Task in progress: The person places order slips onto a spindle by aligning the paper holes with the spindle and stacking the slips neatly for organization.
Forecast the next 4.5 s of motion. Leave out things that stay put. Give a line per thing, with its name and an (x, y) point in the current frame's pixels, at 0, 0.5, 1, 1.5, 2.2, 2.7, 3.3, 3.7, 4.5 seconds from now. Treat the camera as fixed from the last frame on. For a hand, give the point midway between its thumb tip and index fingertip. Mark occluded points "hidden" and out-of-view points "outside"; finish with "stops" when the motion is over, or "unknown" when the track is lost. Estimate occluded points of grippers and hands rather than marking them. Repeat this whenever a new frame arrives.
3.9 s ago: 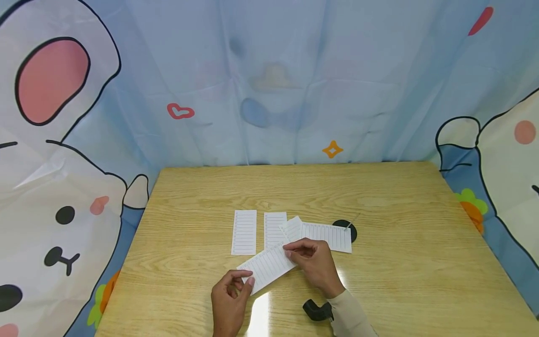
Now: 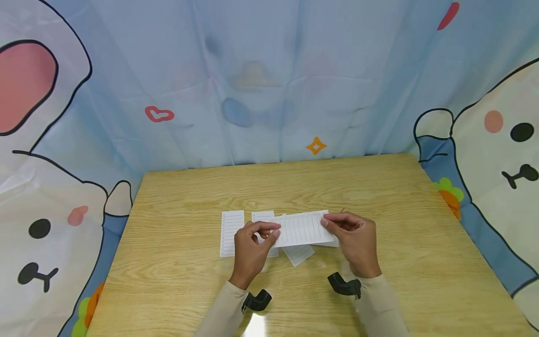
white lined order slip: (302, 229) (308, 226) (315, 222) (321, 220) (325, 217) (327, 216) (325, 218) stops
left hand: (295, 227) (302, 222) (309, 217) (313, 215) (315, 210) (318, 208) (316, 210) stops
right hand: (336, 217) (344, 214) (352, 212) (357, 209) (361, 206) (362, 203) (361, 206) stops

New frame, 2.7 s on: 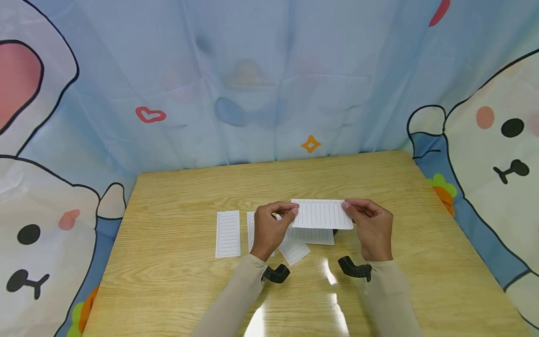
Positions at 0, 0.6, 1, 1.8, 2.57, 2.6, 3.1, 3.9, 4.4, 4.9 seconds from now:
white lined order slip: (322, 214) (320, 217) (319, 217) (317, 215) (316, 217) (316, 217) (314, 220) (310, 227) (308, 229) (307, 231)
left hand: (313, 207) (311, 209) (309, 209) (307, 208) (307, 210) (307, 210) (306, 212) (304, 217) (303, 221) (303, 222)
right hand: (357, 201) (355, 204) (355, 204) (352, 202) (351, 204) (351, 204) (349, 207) (343, 214) (342, 217) (341, 218)

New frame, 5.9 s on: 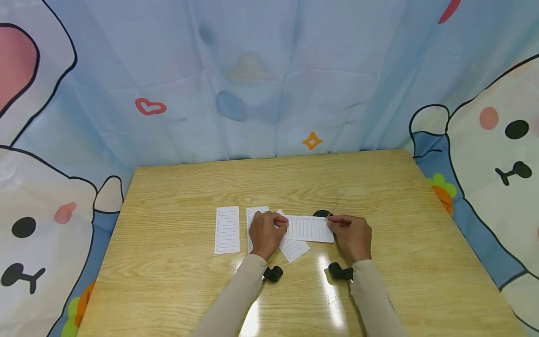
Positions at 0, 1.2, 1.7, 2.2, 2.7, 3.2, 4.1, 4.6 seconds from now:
white lined order slip: (252, 215) (252, 215) (252, 215) (252, 215) (252, 215) (252, 215) (252, 215) (246, 231)
left hand: (302, 220) (290, 219) (276, 232) (273, 236) (272, 238) stops
right hand: (342, 219) (354, 200) (344, 197) (315, 202) (290, 203) (281, 204) (274, 209) (275, 208)

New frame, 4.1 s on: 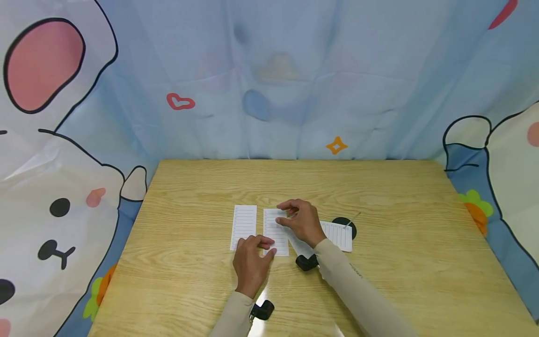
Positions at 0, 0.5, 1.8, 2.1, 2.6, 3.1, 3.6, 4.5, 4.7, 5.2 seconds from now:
white lined order slip: (275, 232) (276, 233) (272, 233) (272, 232) (268, 226) (264, 224) (264, 223) (267, 224) (270, 224) (278, 223)
left hand: (290, 244) (289, 244) (288, 242) (285, 241) (282, 239) (276, 234) (271, 231) stops
right hand: (292, 212) (293, 211) (292, 208) (292, 207) (292, 203) (294, 202) (298, 204) (301, 209) (303, 209) (310, 211)

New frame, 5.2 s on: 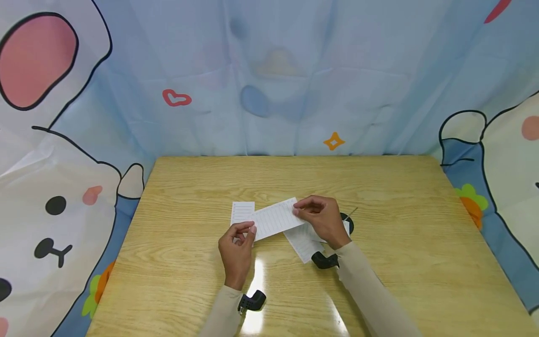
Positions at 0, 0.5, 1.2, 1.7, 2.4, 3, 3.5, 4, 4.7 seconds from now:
white lined order slip: (275, 219) (282, 216) (293, 212) (304, 211) (318, 209) (321, 210) (325, 212) (332, 213) (338, 217)
left hand: (270, 223) (276, 218) (286, 211) (295, 208) (308, 206) (311, 206) (316, 206) (325, 205) (329, 210)
right hand: (308, 207) (317, 208) (332, 206) (343, 205) (357, 203) (360, 204) (364, 203) (373, 202) (376, 207)

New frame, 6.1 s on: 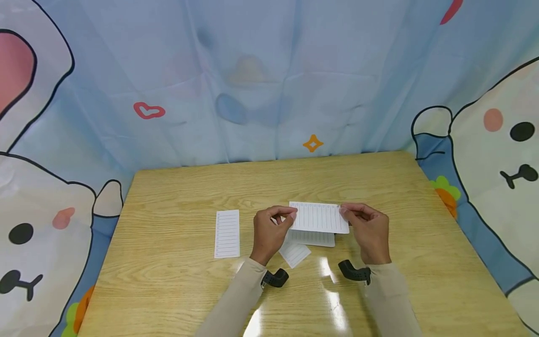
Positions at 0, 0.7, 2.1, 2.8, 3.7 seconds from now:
white lined order slip: (318, 217) (313, 223) (307, 232) stops
left hand: (310, 210) (306, 215) (304, 224) (303, 225) (294, 223)
right hand: (354, 207) (348, 212) (341, 221) (342, 219) (344, 216)

